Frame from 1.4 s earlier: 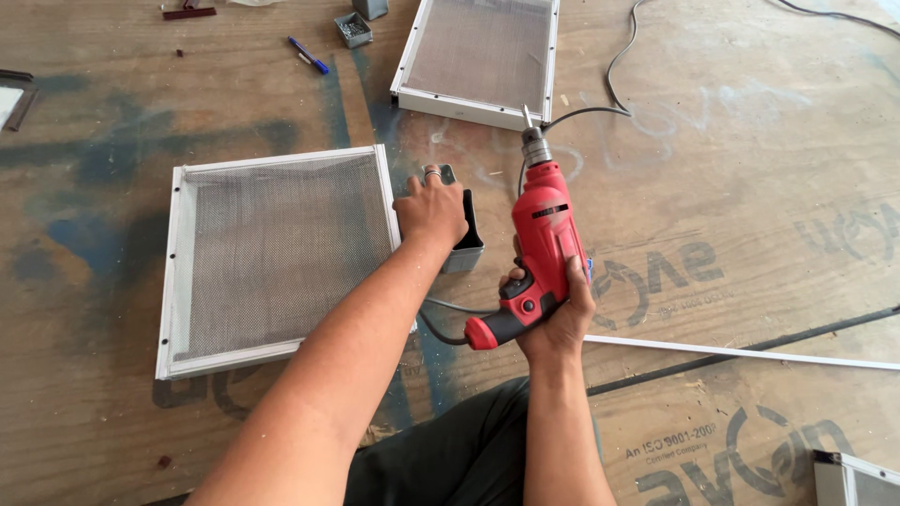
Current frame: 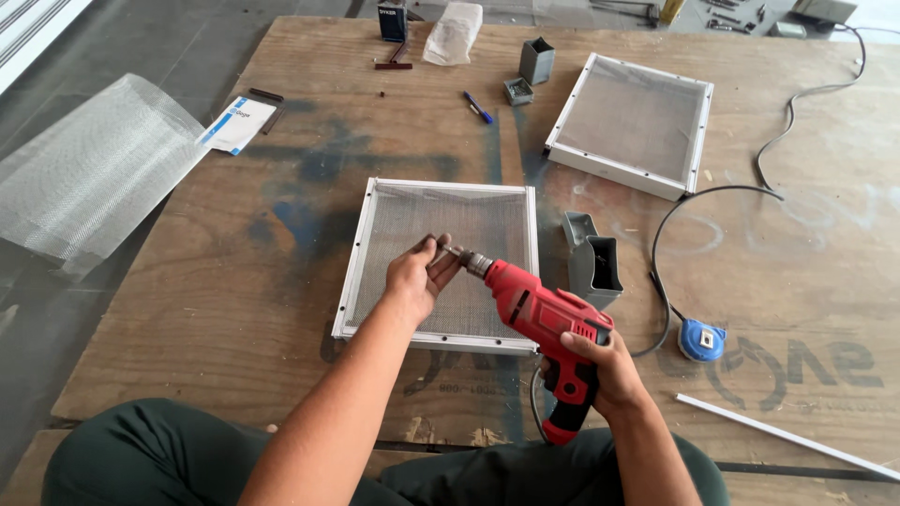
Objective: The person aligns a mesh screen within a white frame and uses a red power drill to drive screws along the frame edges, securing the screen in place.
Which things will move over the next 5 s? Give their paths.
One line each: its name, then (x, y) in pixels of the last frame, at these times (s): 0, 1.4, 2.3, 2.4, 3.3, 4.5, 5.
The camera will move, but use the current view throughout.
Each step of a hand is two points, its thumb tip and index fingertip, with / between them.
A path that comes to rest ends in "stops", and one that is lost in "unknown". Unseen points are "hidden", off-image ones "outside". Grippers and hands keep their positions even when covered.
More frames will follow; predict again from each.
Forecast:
red power drill: (546, 315) (450, 322) (406, 298) (404, 298) (383, 301) (397, 300) (374, 304)
small black screw: (446, 247) (410, 328) (365, 332) (364, 332) hidden hidden hidden
left hand: (429, 240)/(437, 238) (415, 329)/(420, 327) (387, 329)/(394, 340) (388, 330)/(393, 343) (388, 331)/(395, 337) (372, 329)/(373, 334) (371, 330)/(371, 334)
right hand: (564, 337)/(556, 297) (454, 353)/(457, 291) (414, 331)/(405, 283) (416, 328)/(408, 286) (407, 327)/(389, 290) (427, 326)/(397, 285) (410, 323)/(383, 296)

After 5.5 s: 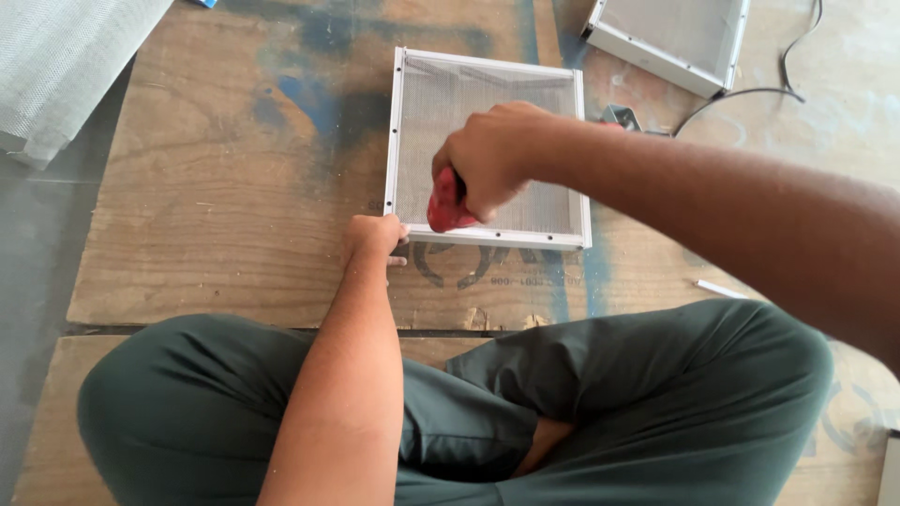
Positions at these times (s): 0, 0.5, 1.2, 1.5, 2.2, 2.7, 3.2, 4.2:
red power drill: (450, 198) (453, 198) (458, 200) (459, 190) (469, 189) (466, 191) (461, 192) (486, 190)
right hand: (503, 207)/(457, 190) (499, 220)/(452, 193) (502, 222)/(460, 188) (500, 217)/(470, 178) (476, 211)/(475, 190) (477, 214)/(476, 192) (477, 215)/(481, 196) (495, 219)/(471, 192)

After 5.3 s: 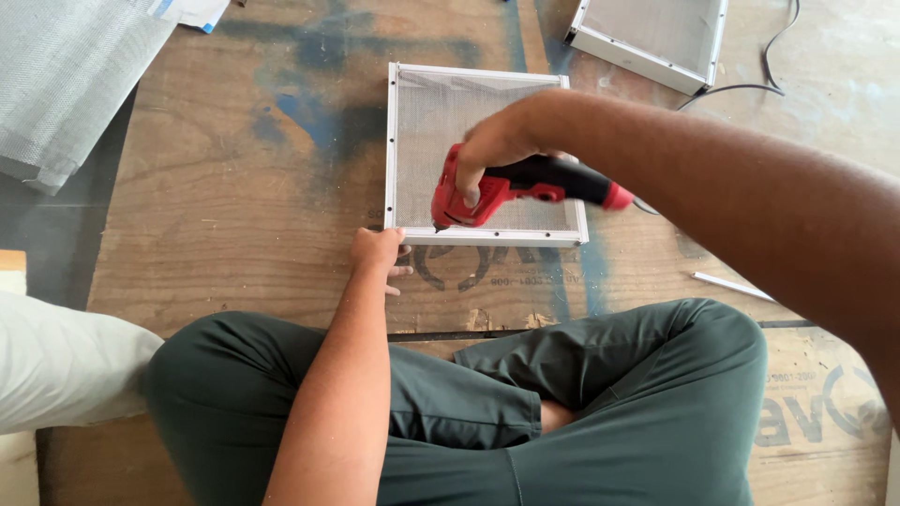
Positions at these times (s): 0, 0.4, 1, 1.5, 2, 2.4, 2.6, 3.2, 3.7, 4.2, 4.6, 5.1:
red power drill: (474, 188) (462, 187) (458, 197) (457, 198) (556, 188) (628, 173) (635, 169) (662, 163) (686, 158) (747, 169) (732, 163) (731, 158)
white frame with mesh screen: (484, 153) (483, 154) (481, 153) (482, 153) (463, 155) (406, 168) (406, 167) (437, 159) (476, 171) (492, 164) stops
small black screw: (436, 231) (438, 231) hidden hidden hidden (553, 83) stops
left hand: (404, 229)/(398, 238) (396, 236)/(399, 242) (398, 235)/(400, 241) (400, 235)/(399, 241) (355, 216)/(350, 229) (352, 224)/(321, 227) (348, 231)/(326, 227) (337, 177)/(327, 161) (372, 175)/(368, 156) (507, 168)/(516, 147) (603, 179)/(608, 162) (599, 162)/(597, 163)
right hand: (474, 202)/(473, 181) (476, 216)/(467, 176) (490, 224)/(456, 180) (491, 225)/(458, 185) (557, 204)/(552, 168) (652, 178)/(626, 166) (659, 182)/(632, 172) (688, 176)/(657, 159) (718, 175)/(682, 159) (787, 198)/(747, 167) (772, 185)/(722, 161) (770, 179)/(717, 156)

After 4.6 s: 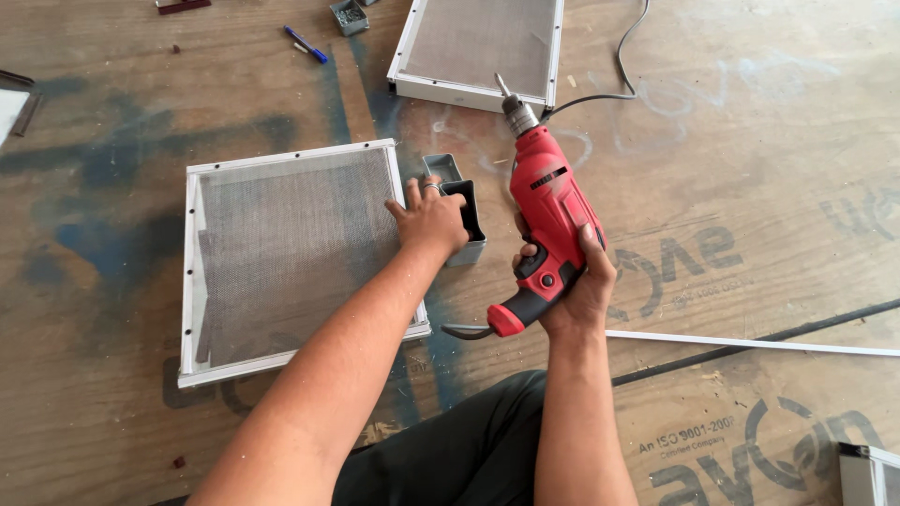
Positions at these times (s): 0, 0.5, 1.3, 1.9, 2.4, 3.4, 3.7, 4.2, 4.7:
red power drill: (551, 205) (548, 200) (513, 209) (346, 318) (391, 328) (346, 360) (322, 345) (269, 340) (233, 337)
small black screw: hidden hidden hidden (221, 314) hidden hidden (291, 343) (309, 336) (183, 386)
left hand: (459, 231)/(464, 210) (453, 212)/(456, 212) (395, 198)/(409, 201) (216, 325)/(222, 317) (260, 362)/(263, 352) (265, 349)/(272, 338) (296, 344)/(298, 333) (319, 338)/(320, 333) (278, 341)/(294, 362)
right hand: (590, 227)/(549, 201) (586, 221)/(542, 196) (546, 224)/(511, 205) (369, 336)/(357, 296) (421, 337)/(413, 299) (362, 387)/(352, 336) (321, 378)/(318, 298) (272, 380)/(276, 305) (249, 377)/(242, 310)

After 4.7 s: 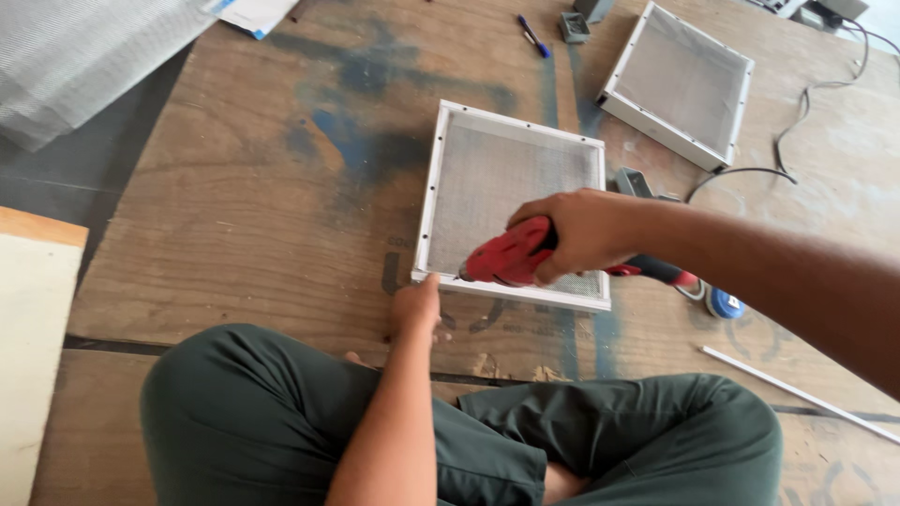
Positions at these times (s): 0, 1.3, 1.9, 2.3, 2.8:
red power drill: (517, 253) (491, 255) stops
right hand: (539, 287)/(516, 234) (529, 285)/(490, 235) (524, 286)/(490, 235) (523, 288)/(489, 241) (521, 291)/(486, 240)

